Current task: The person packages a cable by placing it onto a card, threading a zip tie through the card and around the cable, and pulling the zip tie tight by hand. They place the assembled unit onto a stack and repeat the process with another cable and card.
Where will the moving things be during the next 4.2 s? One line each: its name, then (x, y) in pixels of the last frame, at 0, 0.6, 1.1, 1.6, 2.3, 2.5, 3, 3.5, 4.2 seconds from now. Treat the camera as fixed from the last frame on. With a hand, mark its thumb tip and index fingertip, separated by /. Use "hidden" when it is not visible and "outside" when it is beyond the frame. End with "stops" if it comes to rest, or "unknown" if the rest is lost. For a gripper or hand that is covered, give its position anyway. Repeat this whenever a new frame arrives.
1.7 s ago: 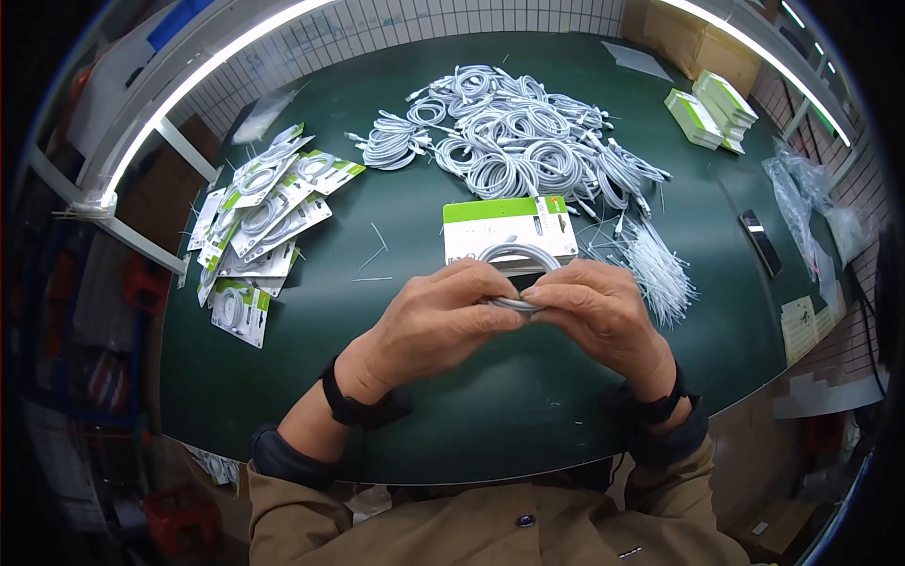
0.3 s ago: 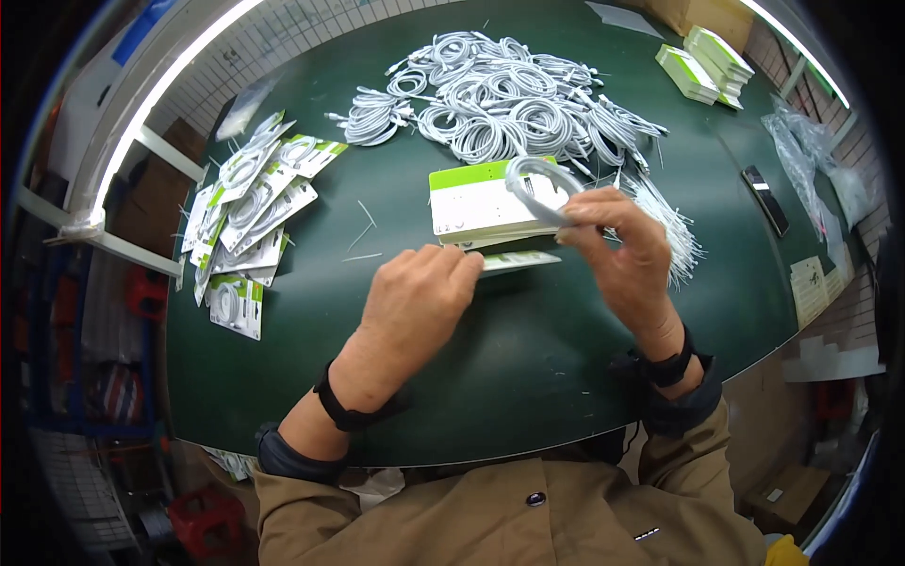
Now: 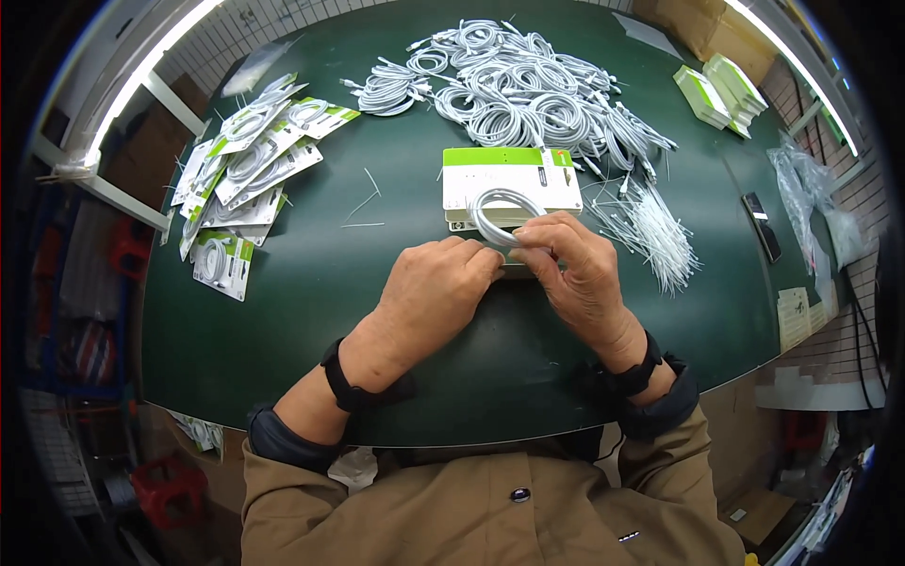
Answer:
coiled white USB cable: (508, 219) (492, 234) (494, 239) (500, 227) (489, 238) (487, 240) (495, 246) (492, 244) (466, 231)
green and white packaging card: (512, 266) (460, 287) (484, 251) (483, 241) (481, 249) (479, 252) (485, 260) (482, 256) (471, 240)
left hand: (490, 274)/(492, 263) (467, 274)/(488, 292) (487, 283)/(504, 278) (491, 275)/(507, 264) (485, 242)/(488, 240) (481, 240)/(488, 239) (489, 247)/(493, 248) (487, 245)/(492, 245) (465, 232)/(461, 219)
right hand: (519, 251)/(520, 237) (510, 272)/(508, 257) (517, 280)/(510, 268) (511, 280)/(511, 261) (505, 294)/(498, 268) (506, 291)/(498, 268) (512, 291)/(507, 276) (510, 291)/(503, 273) (586, 215)/(590, 198)

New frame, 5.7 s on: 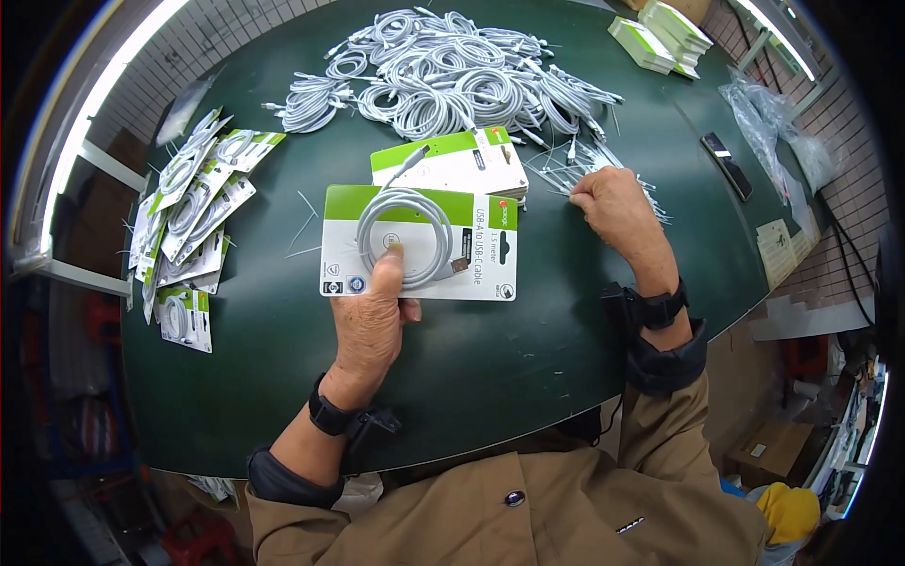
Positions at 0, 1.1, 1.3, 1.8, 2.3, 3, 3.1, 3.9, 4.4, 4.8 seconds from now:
coiled white USB cable: (404, 238) (517, 363) (537, 368) (549, 362) (581, 391) (606, 410) (608, 410) (610, 409) (609, 405) (489, 320)
green and white packaging card: (420, 243) (486, 347) (494, 356) (490, 357) (510, 380) (528, 413) (530, 414) (531, 414) (525, 416) (460, 293)
white zip tie: hidden (543, 175) (542, 216) (513, 226) (518, 206) (506, 320) (507, 321) (505, 329) (533, 353) (467, 232)
left hand: (396, 245)/(388, 227) (467, 356)/(483, 320) (473, 363)/(487, 330) (472, 361)/(490, 330) (480, 383)/(508, 356) (493, 416)/(517, 387) (496, 415)/(527, 387) (504, 416)/(533, 384) (501, 404)/(514, 379) (473, 329)/(467, 308)
right hand: (575, 196)/(576, 191) (542, 176)/(539, 173) (532, 192)/(524, 187) (526, 202)/(511, 194) (523, 204)/(511, 204) (525, 296)/(511, 286) (526, 300)/(512, 289) (516, 320)/(514, 308) (527, 375)/(519, 361) (580, 188)/(594, 163)

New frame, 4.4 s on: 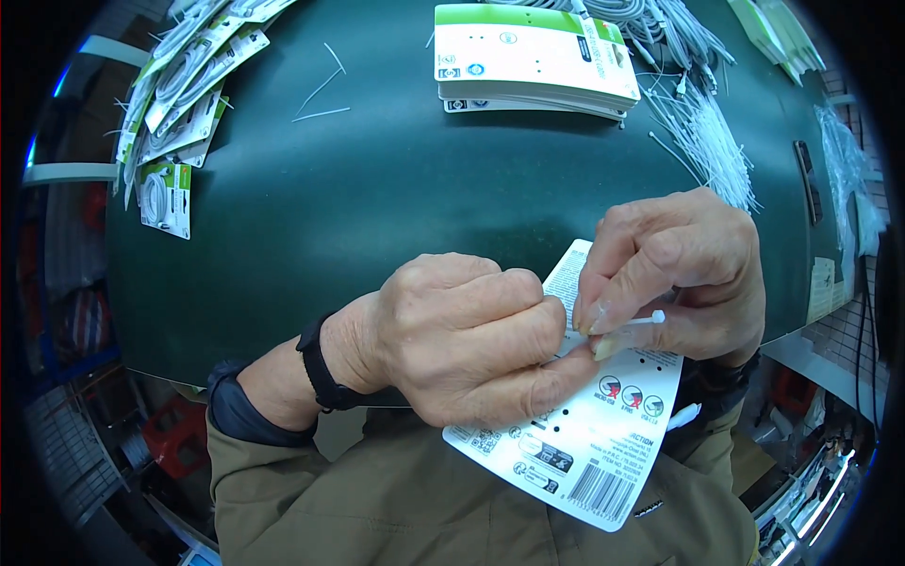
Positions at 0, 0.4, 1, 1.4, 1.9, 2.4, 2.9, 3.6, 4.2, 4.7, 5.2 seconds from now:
coiled white USB cable: (683, 416) (572, 256) (526, 47) (534, 37) (540, 40) (546, 48) (540, 45) (553, 61) (561, 78) (559, 76) (570, 79)
green and white packaging card: (580, 396) (541, 208) (517, 34) (519, 24) (524, 27) (531, 38) (528, 37) (538, 45) (547, 66) (538, 61) (538, 56)
white zip tie: (622, 323) (573, 125) (538, 132) (514, 137) (524, 199) (538, 221) (563, 230) (592, 228) (562, 116) (550, 128) (563, 166)
left hand: (548, 367)/(583, 346) (544, 261)/(549, 232) (506, 50)/(497, 48) (513, 47)/(498, 42) (530, 65)/(512, 49) (527, 62)/(503, 34) (525, 53)/(503, 37) (535, 64)/(520, 56) (549, 90)/(540, 92) (549, 91)/(544, 96) (562, 97)/(553, 86)
right hand: (604, 349)/(603, 330) (729, 133)/(752, 114) (558, 160)/(550, 154) (534, 154)/(524, 150) (515, 188)/(526, 192) (535, 185)/(540, 179) (530, 199)/(558, 202) (541, 196)/(583, 194) (578, 116)/(591, 101) (578, 142)/(557, 97) (580, 165)/(563, 149)

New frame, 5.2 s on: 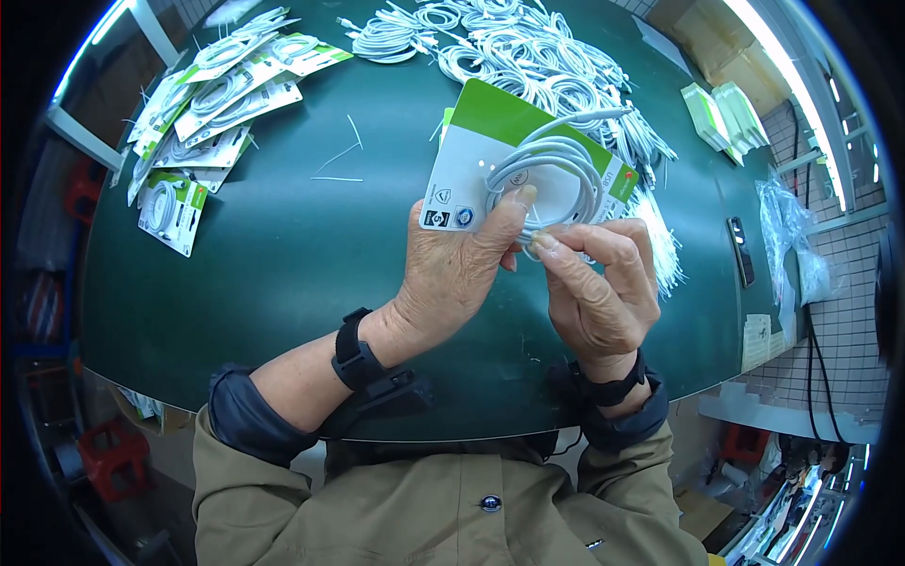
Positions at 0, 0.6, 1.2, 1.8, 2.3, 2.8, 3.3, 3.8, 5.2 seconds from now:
coiled white USB cable: (544, 188) (549, 189) (547, 189) (538, 200) (534, 188) (555, 220) (559, 234) (550, 211) (561, 191)
green and white packaging card: (526, 170) (527, 164) (524, 172) (527, 190) (529, 172) (559, 203) (564, 218) (550, 219) (560, 212)
white zip tie: (532, 249) (542, 253) (533, 240) (525, 246) (522, 231) (526, 265) (530, 271) hidden hidden
left hand: (538, 202)/(531, 192) (543, 200)/(534, 196) (536, 210)/(535, 198) (516, 230)/(527, 210) (519, 196)/(521, 186) (540, 217)/(538, 197) (547, 233)/(537, 208) (547, 237)/(532, 211) (541, 212)/(547, 209)
right hand: (542, 249)/(536, 237) (557, 236)/(568, 235) (546, 234)/(549, 226) (538, 245)/(537, 230) (649, 202)/(661, 189) (568, 257)/(542, 238) (557, 276)/(555, 235) (533, 270)/(529, 220) (561, 261)/(556, 212)

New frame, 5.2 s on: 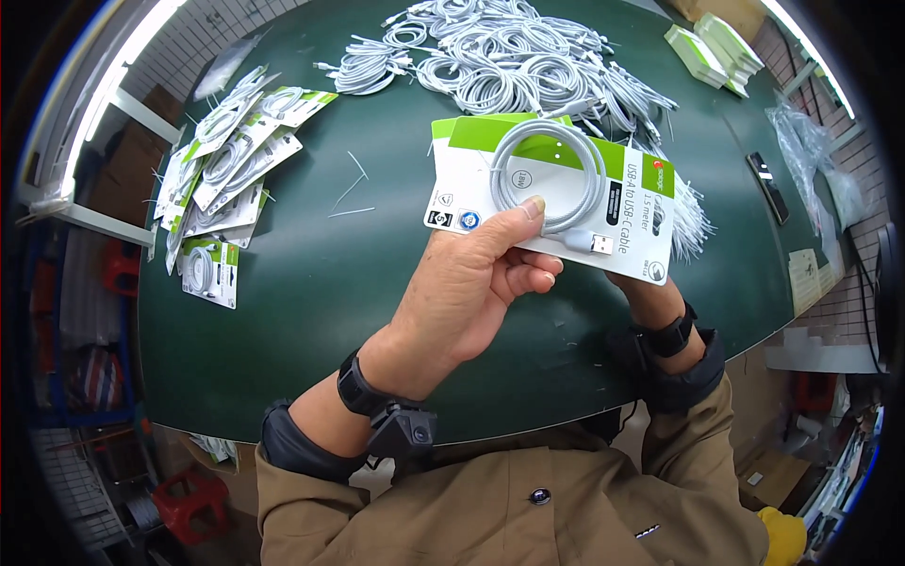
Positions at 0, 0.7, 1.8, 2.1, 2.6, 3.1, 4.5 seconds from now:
coiled white USB cable: (547, 177) (574, 393) (485, 229) (498, 215) (495, 255) (496, 257) (504, 262)
green and white packaging card: (552, 198) (516, 335) (491, 209) (506, 212) (509, 247) (506, 249) (508, 256)
left hand: (530, 203)/(542, 198) (525, 309)/(509, 291) (481, 236)/(468, 232) (474, 220)/(429, 173) (466, 259)/(474, 208) (468, 251)/(481, 230) (469, 263)/(483, 246)
right hand: (578, 244)/(562, 197) (535, 269)/(524, 260) (553, 212)/(546, 182) (552, 201)/(553, 179) (538, 227)/(534, 200) (527, 239)/(524, 219) (527, 253)/(537, 241)

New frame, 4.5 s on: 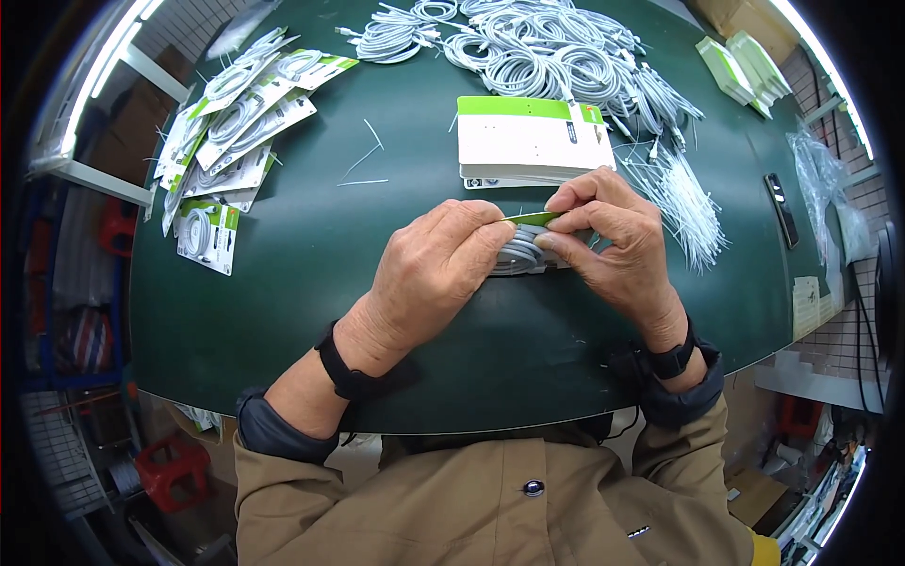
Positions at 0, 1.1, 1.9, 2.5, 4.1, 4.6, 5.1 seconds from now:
coiled white USB cable: (520, 249) (510, 248) (546, 286) (561, 304) hidden (564, 303) (566, 304)
green and white packaging card: (526, 243) (534, 240) (564, 279) (576, 298) hidden (581, 298) (581, 299)
white zip tie: hidden hidden (551, 245) (560, 264) hidden (565, 267) hidden
white zip tie: hidden (636, 206) (619, 215) (573, 220) (563, 222) (561, 225) (561, 231)
left hand: (484, 247)/(501, 230) (478, 238)/(491, 225) (512, 275)/(532, 266) (531, 299)/(549, 286) unknown
right hand: (545, 243)/(557, 232) (649, 220)/(654, 212) (616, 187)/(616, 196) (576, 197)/(568, 213) (558, 214)/(559, 217) (556, 217)/(559, 220) (554, 226)/(557, 229)

